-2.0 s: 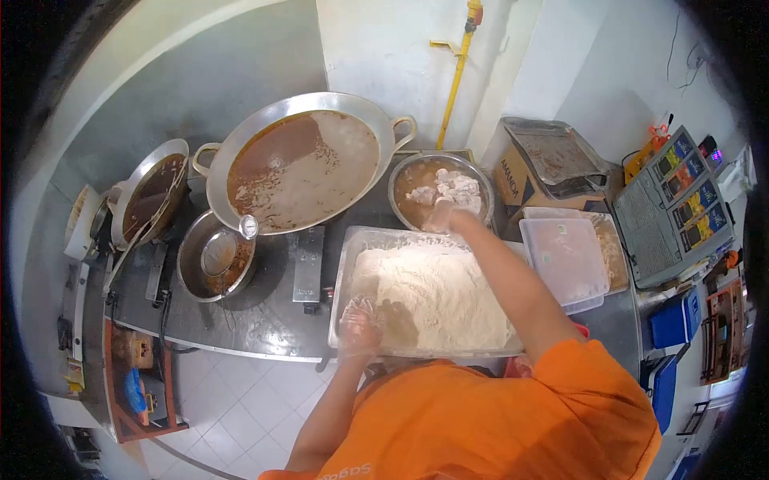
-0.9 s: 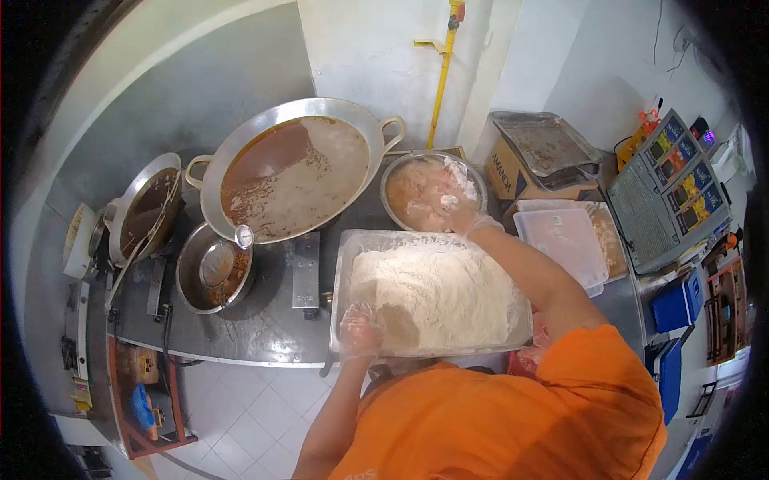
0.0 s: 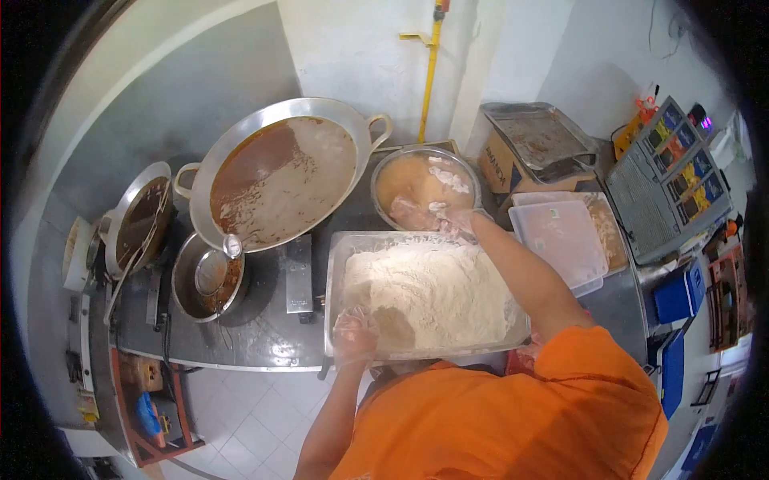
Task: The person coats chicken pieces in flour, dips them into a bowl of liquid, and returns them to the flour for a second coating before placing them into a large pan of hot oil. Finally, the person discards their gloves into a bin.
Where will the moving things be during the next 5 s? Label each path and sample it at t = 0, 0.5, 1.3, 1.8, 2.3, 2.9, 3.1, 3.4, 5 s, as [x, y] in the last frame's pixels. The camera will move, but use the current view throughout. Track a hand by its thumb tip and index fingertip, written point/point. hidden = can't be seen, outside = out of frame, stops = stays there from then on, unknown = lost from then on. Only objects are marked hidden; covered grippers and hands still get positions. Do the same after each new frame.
wire mesh strainer: [415, 216] [423, 187] [439, 194] [439, 194] [433, 190] [428, 235] [415, 254] [429, 224] [444, 216]
scoopful of raw chicken pieces: [416, 214] [420, 181] [433, 193] [433, 193] [421, 188] [423, 247] [417, 268] [413, 291] [413, 291]
left hand: [370, 317]/[361, 315] [373, 319]/[363, 314] [368, 326]/[368, 317] [365, 330]/[360, 318] [377, 326]/[368, 315] [366, 332]/[363, 318] [376, 320]/[361, 308] [379, 321]/[364, 311] [382, 312]/[374, 306]
right hand: [438, 215]/[435, 220] [446, 214]/[443, 226] [456, 247]/[449, 255] [443, 269]/[438, 260] [433, 265]/[434, 261] [466, 307]/[467, 309] [471, 308]/[471, 309] [481, 287]/[485, 285] [465, 208]/[468, 211]

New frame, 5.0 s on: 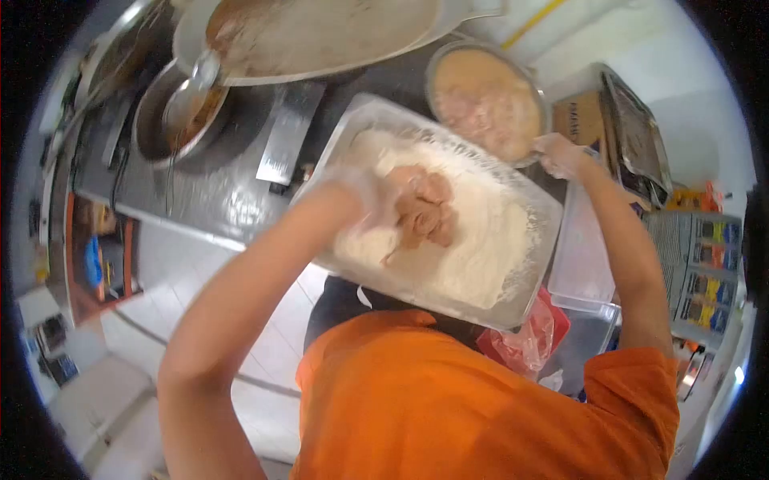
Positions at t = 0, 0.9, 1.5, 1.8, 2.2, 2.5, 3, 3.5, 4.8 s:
wire mesh strainer: [505, 142] [501, 105] [517, 110] [515, 120] [503, 116] [502, 117] [493, 118] [511, 119] [537, 100]
scoopful of raw chicken pieces: [483, 118] [488, 93] [499, 96] [497, 103] [484, 102] [482, 102] [476, 107] [491, 104] [458, 197]
left hand: [395, 228]/[385, 213] [365, 230]/[347, 203] [366, 224]/[344, 205] [374, 230]/[349, 202] [373, 231]/[350, 201] [376, 232]/[353, 201] [375, 232]/[351, 197] [376, 232]/[349, 198] [385, 248]/[360, 199]
right hand: [534, 149]/[534, 154] [520, 141]/[510, 140] [525, 170]/[518, 177] [512, 181]/[506, 189] [504, 182]/[502, 188] [504, 185]/[504, 190] [501, 176]/[503, 179] [518, 188]/[507, 185] [552, 152]/[550, 153]

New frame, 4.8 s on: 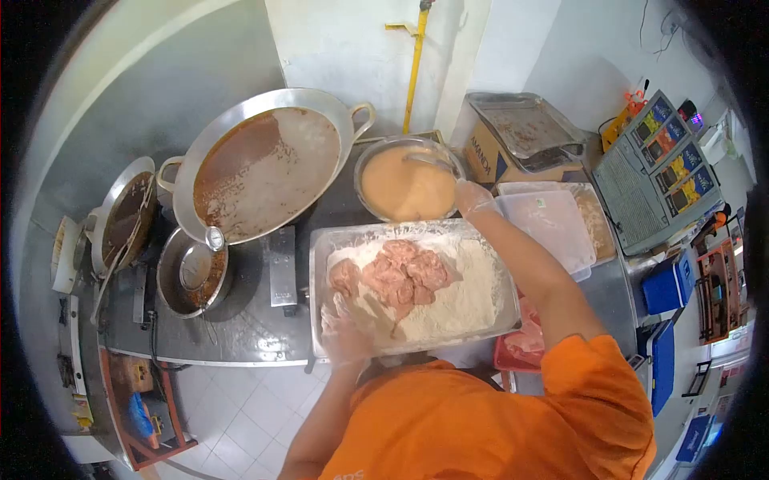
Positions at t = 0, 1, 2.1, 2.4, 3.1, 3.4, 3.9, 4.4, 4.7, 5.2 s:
wire mesh strainer: [429, 162] [395, 207] [409, 169] [417, 180] [427, 182] [424, 185] [431, 182] [443, 230] [426, 250] [426, 161]
scoopful of raw chicken pieces: hidden [392, 204] [395, 168] [403, 178] [409, 176] [407, 178] [416, 176] [428, 225] [411, 271] [411, 266]
right hand: [460, 191]/[461, 192] [437, 213]/[436, 220] [443, 198]/[441, 207] [453, 219]/[454, 227] [448, 237]/[446, 248] [449, 236]/[442, 242] [450, 236]/[448, 246] [482, 284]/[484, 295] [484, 297]/[486, 296] [463, 190]/[462, 186]

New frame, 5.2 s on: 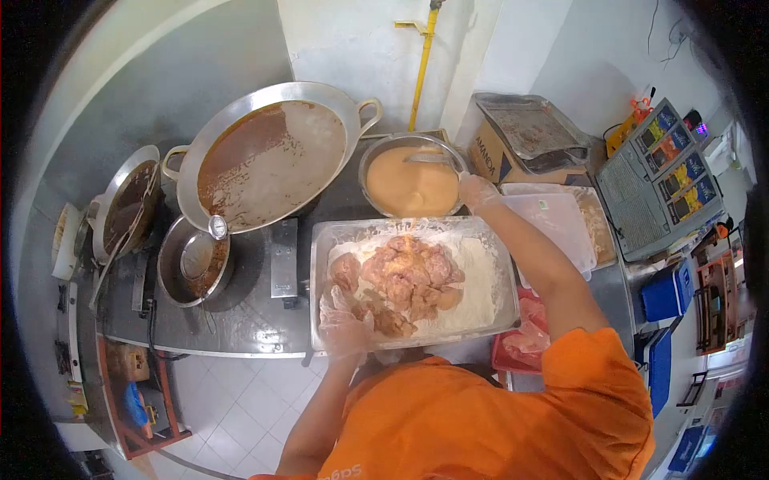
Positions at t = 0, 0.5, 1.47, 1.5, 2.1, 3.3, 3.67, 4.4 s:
wire mesh strainer: [430, 158] [437, 181] [430, 173] [430, 173] [411, 165] [425, 176] [428, 213] [432, 158]
right hand: [466, 188]/[466, 184] [484, 199]/[487, 197] [441, 210]/[443, 210] [442, 210]/[444, 210] [430, 206]/[430, 207] [444, 232]/[444, 235] [477, 275]/[477, 267] [462, 180]/[467, 177]

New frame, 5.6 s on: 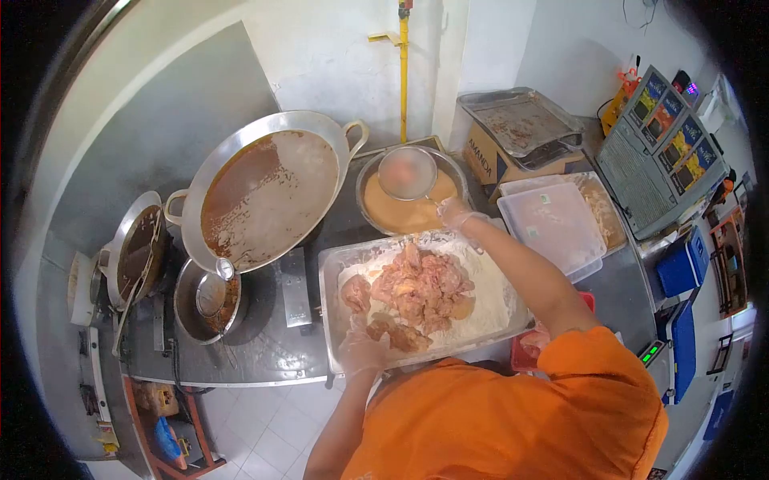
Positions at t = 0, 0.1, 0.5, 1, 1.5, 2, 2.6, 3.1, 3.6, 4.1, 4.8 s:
wire mesh strainer: [407, 173] [404, 182] [411, 197] [405, 196] [416, 172] [415, 189] [393, 169] [423, 180] [385, 192] [396, 195] [293, 320]
small raw chicken piece: [405, 173] [406, 178] [411, 192] [408, 264] [408, 264] hidden hidden hidden hidden hidden hidden
left hand: [384, 336]/[352, 317] [385, 336]/[353, 317] [385, 335]/[352, 319] [386, 335]/[358, 319] [383, 335]/[350, 320] [383, 335]/[349, 320] [384, 334]/[349, 319] [380, 335]/[345, 320] [376, 330]/[352, 319] [281, 332]/[286, 334] [304, 329]/[310, 333]
right hand: [439, 217]/[441, 217] [441, 222]/[444, 221] [455, 227]/[457, 230] [482, 232]/[476, 219] [455, 185]/[457, 183] [439, 215]/[441, 214] [447, 187]/[449, 189] [471, 201]/[473, 200] [438, 220]/[436, 219] [436, 204]/[437, 217] [352, 310]/[360, 270]

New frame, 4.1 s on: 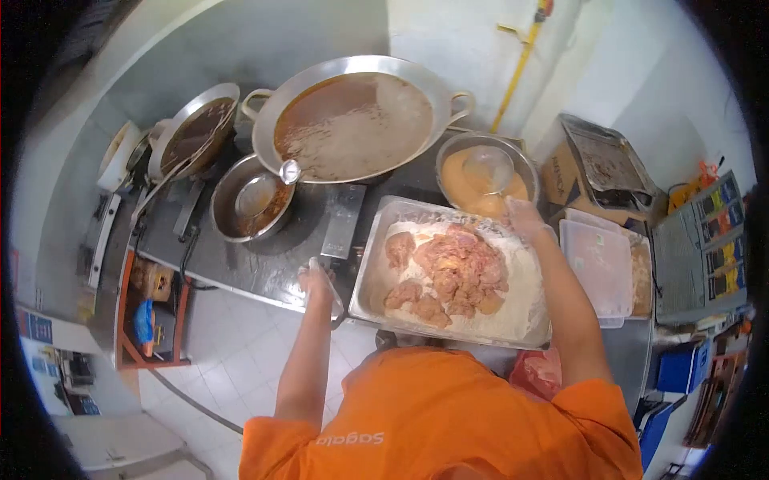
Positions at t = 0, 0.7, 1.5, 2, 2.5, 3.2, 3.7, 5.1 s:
wire mesh strainer: [487, 170] [503, 215] stops
round metal oil skimmer: [255, 196] [255, 196] [236, 118] [369, 122] [313, 153] [243, 195] [255, 201] [255, 201]
left hand: [314, 256]/[318, 260] [335, 264]/[339, 269] [215, 338]/[225, 347] [216, 354]/[220, 361] [221, 368]/[223, 378] [216, 295]/[224, 299] [290, 282]/[304, 272] [453, 251]/[447, 252]
right hand: [510, 198]/[505, 210] [415, 253]/[432, 222] [234, 186]/[244, 165] [360, 162]/[372, 167] [302, 159]/[306, 153] [249, 230]/[267, 235] [378, 238]/[394, 237] [494, 269]/[491, 265]

